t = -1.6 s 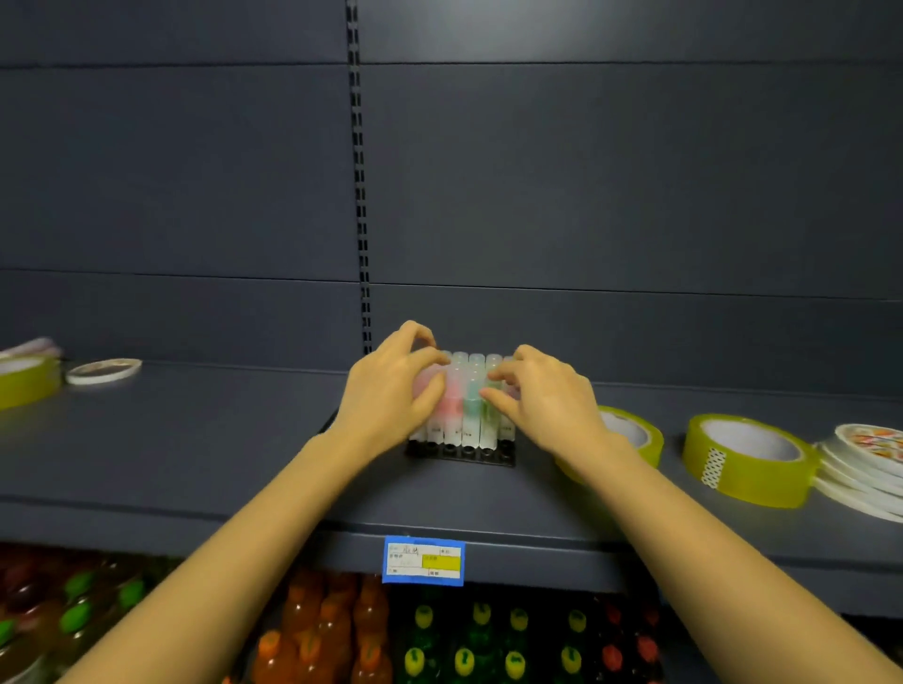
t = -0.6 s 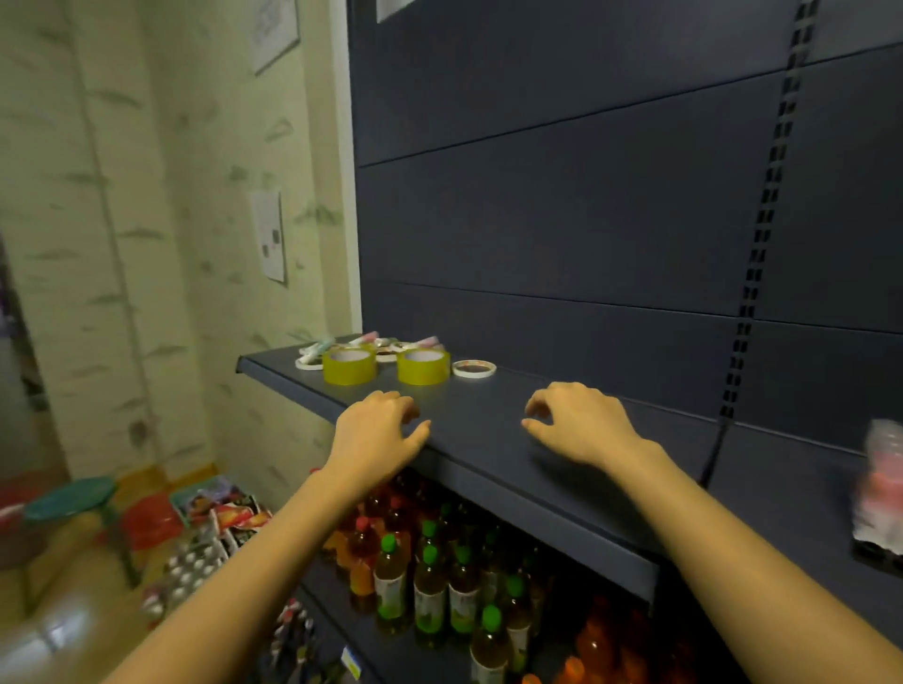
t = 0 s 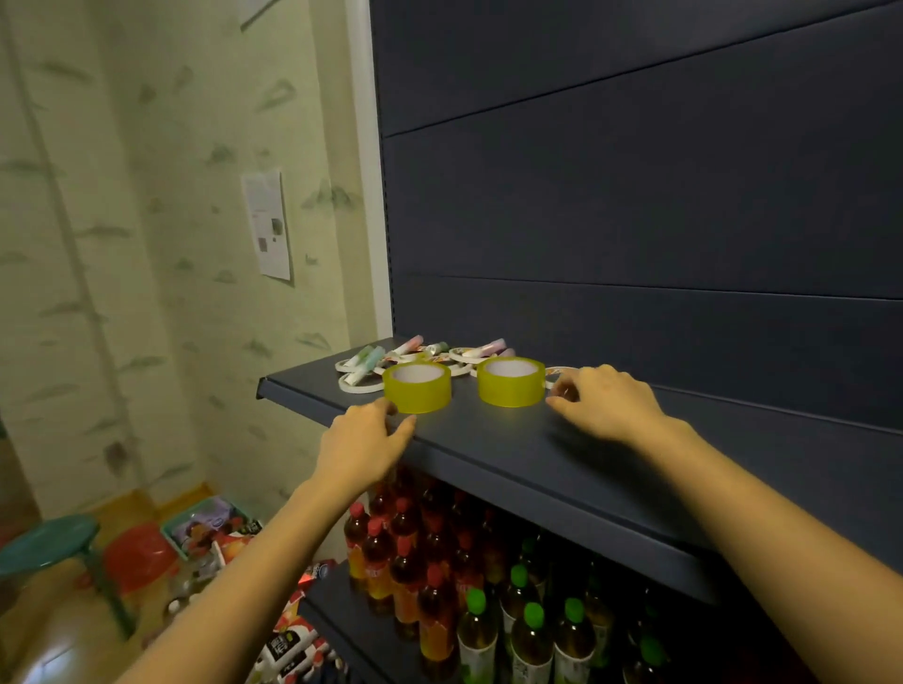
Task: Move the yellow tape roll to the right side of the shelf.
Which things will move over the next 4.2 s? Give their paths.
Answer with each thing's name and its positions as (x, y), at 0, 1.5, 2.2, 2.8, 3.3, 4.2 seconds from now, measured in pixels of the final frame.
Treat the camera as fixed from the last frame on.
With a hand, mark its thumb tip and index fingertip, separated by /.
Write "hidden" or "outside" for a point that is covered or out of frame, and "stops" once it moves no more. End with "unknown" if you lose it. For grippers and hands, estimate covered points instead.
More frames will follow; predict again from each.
yellow tape roll: (418, 386) (542, 388) outside hidden hidden hidden
yellow tape roll: (511, 381) (642, 437) hidden hidden hidden hidden
left hand: (414, 406)/(396, 402) (517, 357)/(506, 366) outside unknown
right hand: (546, 390)/(550, 390) (678, 414)/(693, 440) unknown

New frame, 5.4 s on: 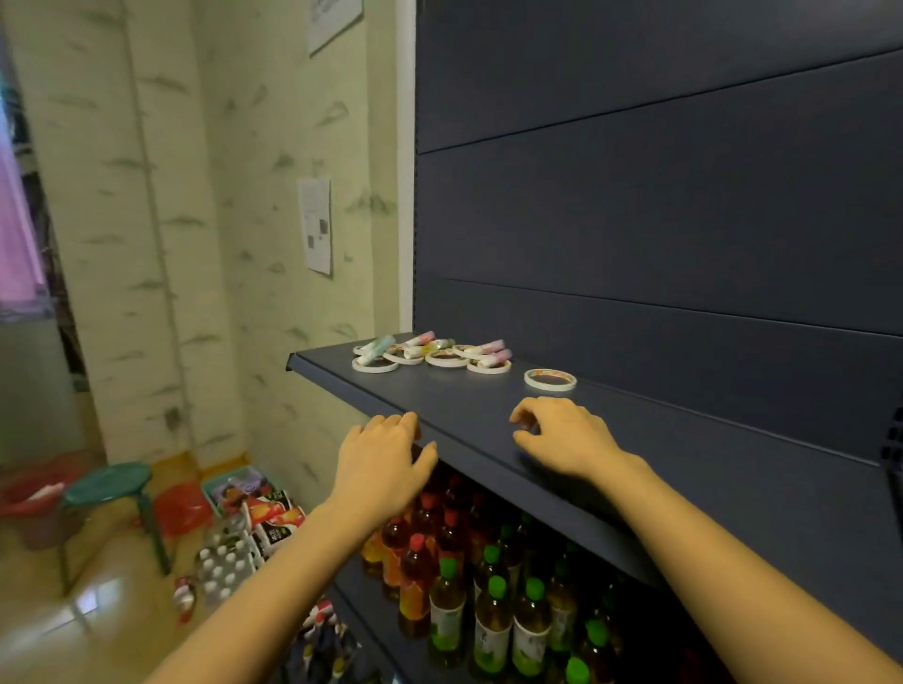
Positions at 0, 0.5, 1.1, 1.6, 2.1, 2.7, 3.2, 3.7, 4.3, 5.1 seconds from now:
purple-capped pen: (485, 348) (485, 348) (485, 348) (493, 343) (525, 319) (851, 469) outside outside outside hidden
purple-capped pen: (495, 358) (495, 358) (493, 365) (518, 338) (576, 351) outside outside outside outside hidden
left hand: (437, 432)/(416, 432) (439, 351)/(429, 350) (445, 327)/(439, 327) (492, 334)/(483, 338) (529, 306)/(528, 304) (848, 451)/(847, 442) outside outside outside (813, 492)/(783, 476)
right hand: (514, 424)/(507, 413) (506, 345)/(508, 349) (491, 347)/(505, 358) (524, 322)/(527, 320) (585, 334)/(593, 329) outside unknown

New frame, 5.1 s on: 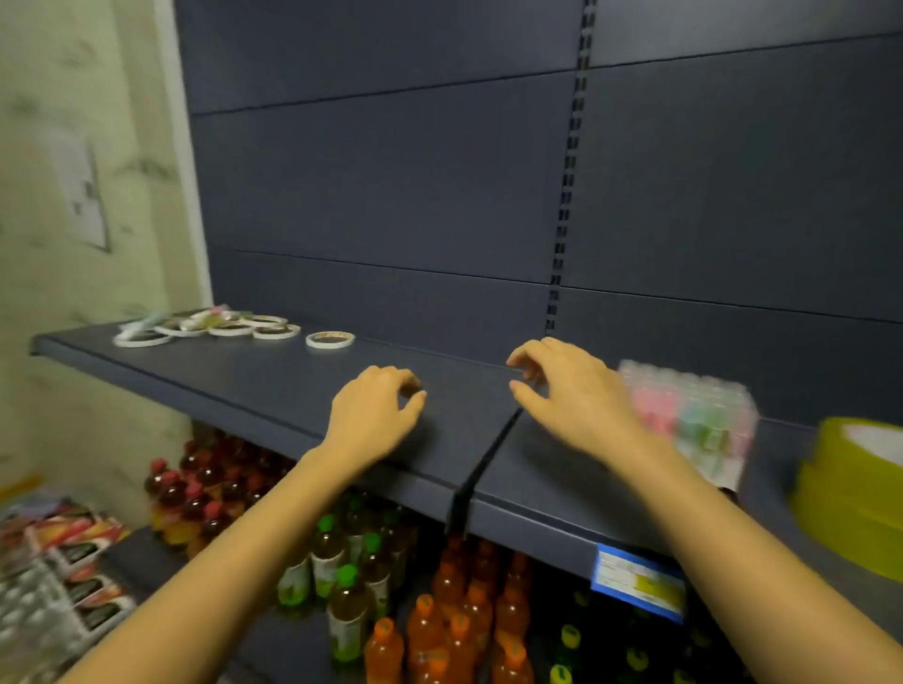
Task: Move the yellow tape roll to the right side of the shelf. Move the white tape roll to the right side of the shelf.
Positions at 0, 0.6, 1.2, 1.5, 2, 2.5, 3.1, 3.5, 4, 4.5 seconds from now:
thin white tape roll: (264, 322) (264, 322) (264, 322) (264, 322) (263, 319) (265, 294) (359, 348) (479, 453) (799, 655) outside
thin white tape roll: (330, 340) (330, 340) (330, 340) (330, 340) (330, 340) (326, 346) (372, 393) (512, 542) outside hidden
left hand: (424, 385)/(420, 380) (124, 370)/(125, 378) (141, 321)/(137, 336) (205, 306)/(195, 315) (246, 315)/(243, 318) (251, 287)/(232, 294) (341, 329)/(312, 336) (451, 410)/(404, 411) (733, 569)/(638, 566) outside
right hand: (510, 374)/(505, 354) (232, 366)/(229, 367) (252, 322)/(252, 325) (306, 304)/(307, 307) (346, 315)/(357, 321) (334, 335)/(347, 343) (398, 387)/(405, 415) (572, 549)/(601, 659) unknown

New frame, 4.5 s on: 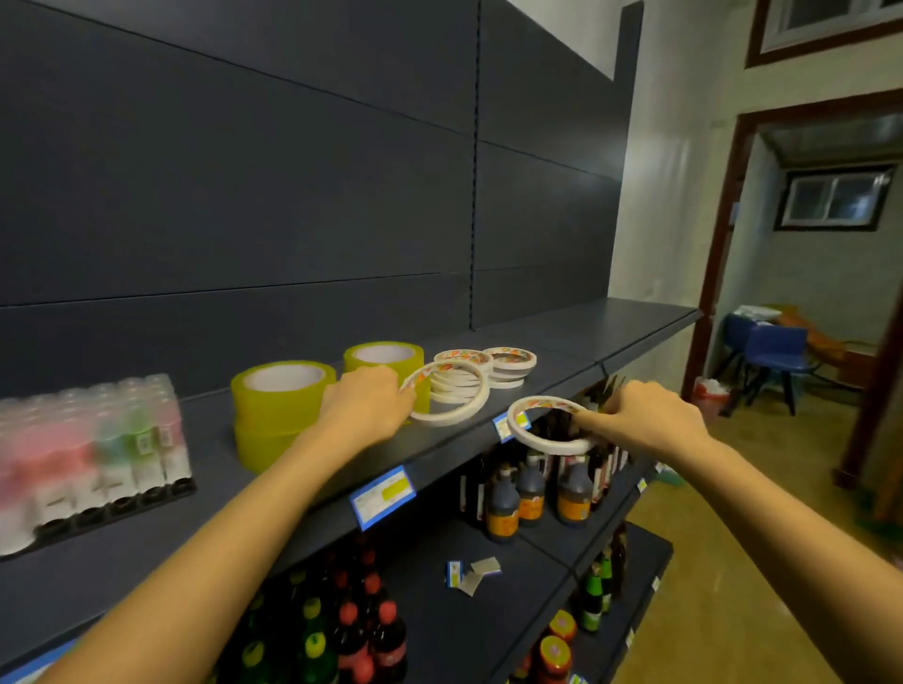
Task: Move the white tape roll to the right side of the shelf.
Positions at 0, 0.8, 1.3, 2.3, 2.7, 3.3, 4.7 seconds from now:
thin white tape roll: (444, 392) (466, 353) (466, 353) hidden hidden hidden hidden
thin white tape roll: (552, 424) (533, 340) (512, 352) hidden hidden hidden hidden
left hand: (412, 376)/(386, 398) (446, 338)/(430, 343) (444, 323)/(426, 335) unknown
right hand: (566, 402)/(616, 436) (541, 327)/(561, 346) (515, 340)/(532, 351) outside unknown

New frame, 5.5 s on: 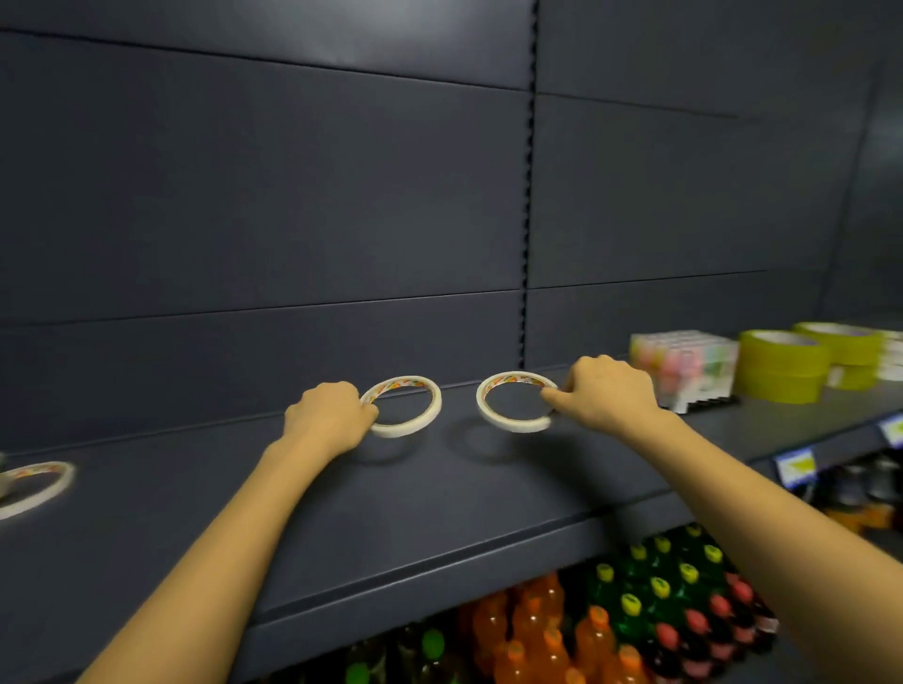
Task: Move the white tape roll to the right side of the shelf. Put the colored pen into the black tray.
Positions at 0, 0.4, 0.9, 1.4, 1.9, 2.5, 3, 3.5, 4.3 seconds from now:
thin white tape roll: (401, 406) (658, 413) (879, 388) outside (900, 331) stops
thin white tape roll: (518, 401) (786, 422) outside outside outside outside stops
left hand: (366, 402)/(351, 416) (615, 402)/(611, 423) (848, 371)/(806, 382) outside/(902, 341) (876, 318)/(855, 323) (885, 293)/(860, 286) (832, 342)/(803, 345) (732, 494)/(693, 512) outside
right hand: (540, 380)/(569, 393) (806, 405)/(849, 427) outside outside outside outside (877, 327)/(848, 323) (725, 423)/(681, 408) (222, 534)/(175, 527)

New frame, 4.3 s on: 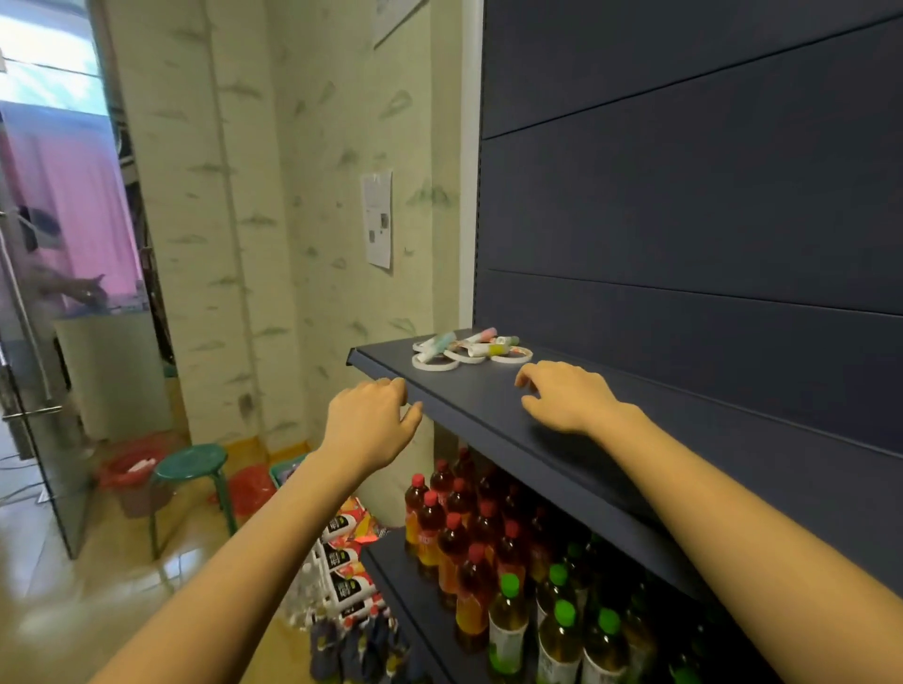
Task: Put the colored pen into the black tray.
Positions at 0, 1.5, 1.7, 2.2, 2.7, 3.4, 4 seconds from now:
blue-capped pen: (436, 347) (441, 315) (470, 315) (636, 363) outside hidden hidden
yellow-capped pen: (490, 348) (489, 348) (510, 342) (696, 386) outside hidden hidden
left hand: (421, 391)/(401, 396) (453, 303)/(450, 301) (482, 305)/(475, 299) (657, 355)/(652, 342) outside unknown
right hand: (524, 389)/(515, 377) (497, 330)/(505, 343) (526, 325)/(527, 342) (737, 374)/(753, 380) unknown

